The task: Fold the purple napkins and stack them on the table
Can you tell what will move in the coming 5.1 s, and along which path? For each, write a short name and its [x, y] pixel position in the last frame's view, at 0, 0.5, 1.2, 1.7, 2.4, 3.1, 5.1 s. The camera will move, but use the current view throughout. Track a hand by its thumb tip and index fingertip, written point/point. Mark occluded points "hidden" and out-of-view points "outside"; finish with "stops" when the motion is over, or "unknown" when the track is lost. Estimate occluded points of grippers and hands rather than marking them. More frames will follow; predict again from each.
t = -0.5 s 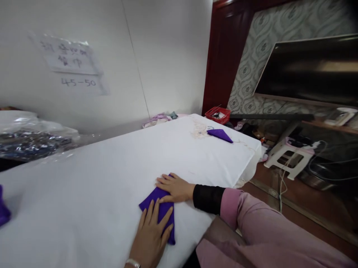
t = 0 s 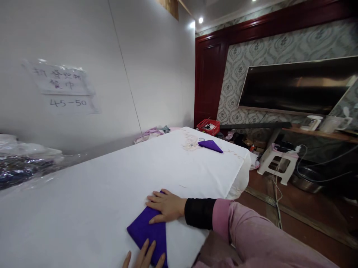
purple cloth napkin: [150, 229] [150, 229] [157, 237] [154, 228] [153, 211] [164, 195] [206, 148]
right hand: [150, 224]/[144, 204] [151, 226]/[145, 208] [153, 225]/[146, 206] [162, 208]/[164, 185] [166, 218]/[162, 216] [185, 192]/[177, 195] [212, 148]/[212, 150]

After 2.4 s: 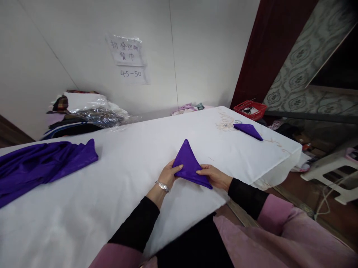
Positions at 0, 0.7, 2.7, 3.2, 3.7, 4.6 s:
purple cloth napkin: [189, 165] [195, 158] [241, 131] [240, 130] [240, 129] [241, 127]
left hand: [185, 166]/[183, 159] [194, 163]/[189, 156] [200, 167]/[198, 166] [200, 168]/[199, 167] [200, 169]/[199, 168] [203, 171]/[202, 170]
right hand: [196, 174]/[193, 172] [214, 162]/[206, 162] [249, 132]/[247, 134] [250, 132]/[247, 132] [240, 132]/[240, 132] [237, 133]/[240, 127]

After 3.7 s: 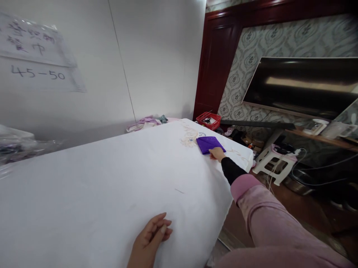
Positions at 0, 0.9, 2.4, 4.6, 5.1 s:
left hand: [165, 224]/[165, 216] [170, 228]/[169, 220] [109, 259]/[111, 249] unknown
right hand: [207, 147]/[207, 148] [204, 149]/[206, 142] outside [227, 189]/[223, 182] [190, 188]/[186, 188]

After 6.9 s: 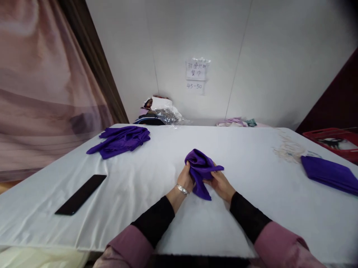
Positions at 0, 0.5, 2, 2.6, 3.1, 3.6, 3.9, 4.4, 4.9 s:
purple cloth napkin: [201, 170] [204, 176] [209, 167] [206, 174] [202, 171] [202, 169] [214, 165] [200, 167] [197, 167]
left hand: [189, 160]/[198, 161] [190, 162]/[195, 169] [166, 155]/[168, 158] [159, 158]/[160, 157] [156, 158]/[156, 158] [158, 153]/[159, 154] [161, 155]/[161, 156] [164, 161]/[163, 164] [162, 161]/[161, 165]
right hand: [211, 170]/[208, 160] [230, 160]/[228, 161] [257, 158]/[255, 159] [257, 164]/[258, 158] [207, 198]/[204, 194] [243, 183]/[238, 182] [254, 137]/[257, 144] [211, 145]/[210, 142] [214, 154]/[214, 156]

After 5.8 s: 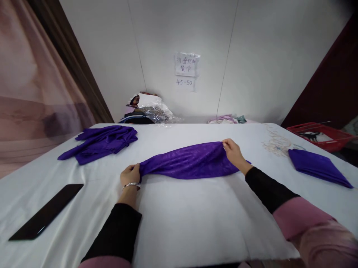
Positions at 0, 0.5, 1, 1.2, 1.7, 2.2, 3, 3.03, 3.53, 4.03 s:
purple cloth napkin: [191, 162] [192, 200] [191, 204] [199, 194] [205, 179] [210, 180] [212, 188] [212, 188] [208, 185] [197, 189]
left hand: [139, 164]/[139, 167] [137, 162]/[137, 166] [138, 162]/[138, 163] [144, 160]/[140, 158] [174, 172]/[174, 164] [189, 198]/[190, 190] [156, 195]/[164, 191] [157, 198]/[166, 189] [152, 216]/[163, 213] [147, 243]/[157, 220]
right hand: [224, 144]/[220, 144] [228, 206]/[221, 205] [202, 160]/[204, 160] [210, 135]/[210, 137] [211, 156]/[207, 155] [242, 164]/[242, 162] [272, 206]/[264, 189] [272, 207]/[263, 189] [284, 221]/[279, 221] [266, 212]/[247, 191]

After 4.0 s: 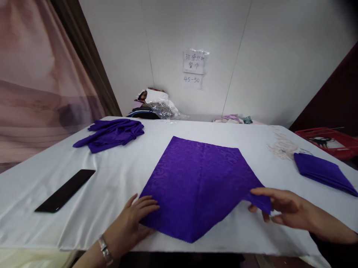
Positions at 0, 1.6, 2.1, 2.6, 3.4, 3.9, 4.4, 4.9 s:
purple cloth napkin: [199, 182] [178, 173] [182, 177] [179, 174] [196, 170] [201, 124] [231, 116] [225, 178]
left hand: [150, 226]/[160, 207] [135, 214]/[129, 203] unknown
right hand: [262, 209]/[246, 188] [174, 142]/[175, 142] [174, 142]/[175, 143] [174, 142]/[175, 144] [213, 137]/[214, 142] [235, 92]/[235, 97] [294, 75]/[284, 85] [230, 140]/[231, 144]

